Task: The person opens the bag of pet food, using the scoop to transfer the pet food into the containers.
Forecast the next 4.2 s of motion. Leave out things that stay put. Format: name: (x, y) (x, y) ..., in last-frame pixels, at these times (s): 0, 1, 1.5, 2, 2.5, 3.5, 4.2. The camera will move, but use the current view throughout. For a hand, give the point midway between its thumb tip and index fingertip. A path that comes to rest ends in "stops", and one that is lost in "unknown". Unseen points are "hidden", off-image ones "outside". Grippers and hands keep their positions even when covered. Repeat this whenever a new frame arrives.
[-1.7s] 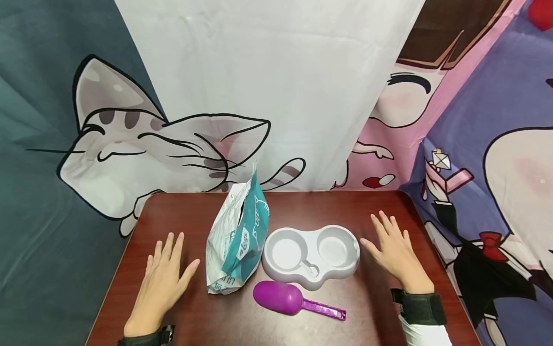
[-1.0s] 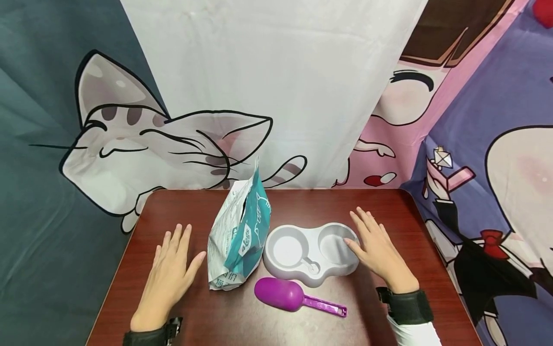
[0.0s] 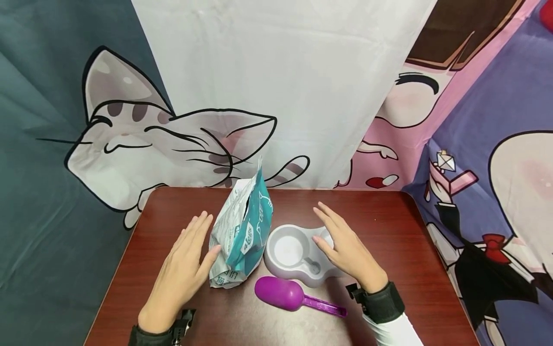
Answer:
left hand: (210, 233) (228, 221) (233, 219) (235, 221) (234, 226) (233, 224) (232, 220)
right hand: (307, 224) (259, 227) (243, 228) (239, 230) (236, 236) stops

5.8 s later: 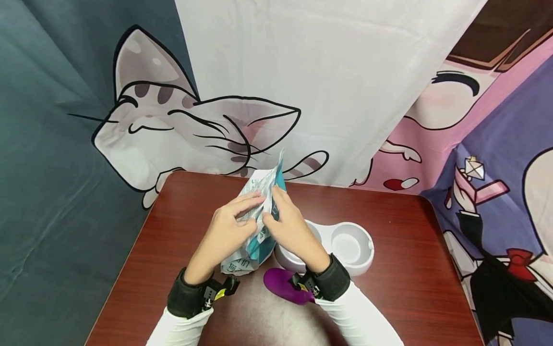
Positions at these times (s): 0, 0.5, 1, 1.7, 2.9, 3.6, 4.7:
left hand: (252, 209) (255, 203) (257, 198) (260, 191) (263, 187) (250, 179) (236, 171)
right hand: (262, 198) (267, 191) (265, 189) (269, 179) (270, 175) (289, 178) (301, 180)

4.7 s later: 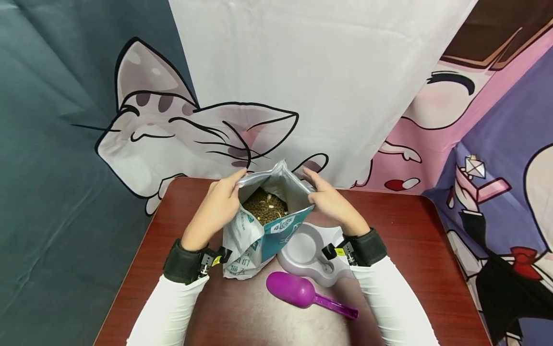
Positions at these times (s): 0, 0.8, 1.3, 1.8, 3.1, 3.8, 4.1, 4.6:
teal and white pet food bag: (263, 221) (264, 221) (262, 221) (242, 214) (238, 210) stops
left hand: (235, 175) (236, 182) (230, 184) (217, 175) (217, 185) stops
right hand: (300, 182) (296, 203) (291, 207) (269, 214) (271, 215) (324, 260) (330, 285) (326, 308)

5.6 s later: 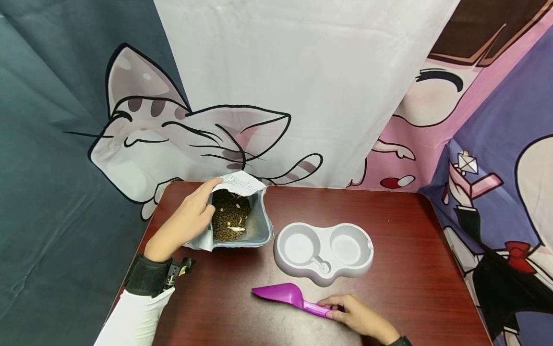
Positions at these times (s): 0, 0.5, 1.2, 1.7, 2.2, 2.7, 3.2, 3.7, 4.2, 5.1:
purple plastic scoop: (292, 297) (294, 287) (296, 287) (294, 285) (296, 278) (309, 255) (315, 233) (284, 227) (262, 224) (254, 226)
right hand: (315, 311) (314, 307) (320, 302) (312, 300) (315, 293) (330, 271) (337, 249) (310, 238) (283, 231) (265, 234)

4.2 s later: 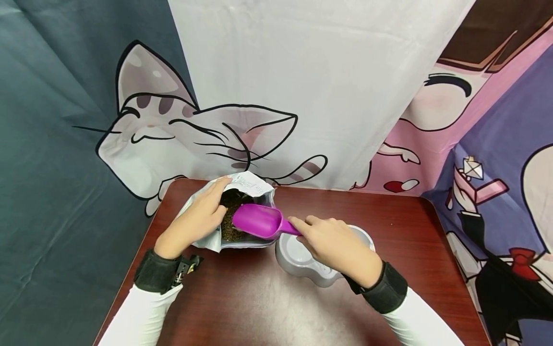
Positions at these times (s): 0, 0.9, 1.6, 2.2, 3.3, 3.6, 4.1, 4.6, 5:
purple plastic scoop: (269, 223) (260, 225) (247, 224) (246, 223) (255, 223) (259, 225) (265, 227) stops
scoopful of brown kibble: hidden hidden hidden hidden (235, 216) (237, 216) (245, 219) (251, 223) (253, 224)
right hand: (288, 231) (270, 233) (256, 229) (253, 229) (265, 233) (272, 235) (281, 241) stops

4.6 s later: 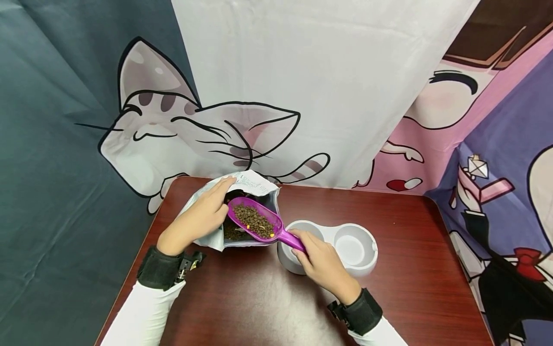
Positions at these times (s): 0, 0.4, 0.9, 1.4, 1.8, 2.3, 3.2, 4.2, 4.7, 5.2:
purple plastic scoop: (267, 226) (268, 226) (289, 225) (328, 232) (335, 240) (338, 244) (336, 245) (337, 242) stops
scoopful of brown kibble: (253, 221) (255, 222) (275, 221) (312, 229) (322, 237) (326, 241) (325, 245) (315, 243) (304, 243) (302, 243)
right hand: (284, 241) (286, 239) (309, 239) (350, 246) (355, 251) (356, 253) (354, 252) (350, 247) (349, 244) (350, 239)

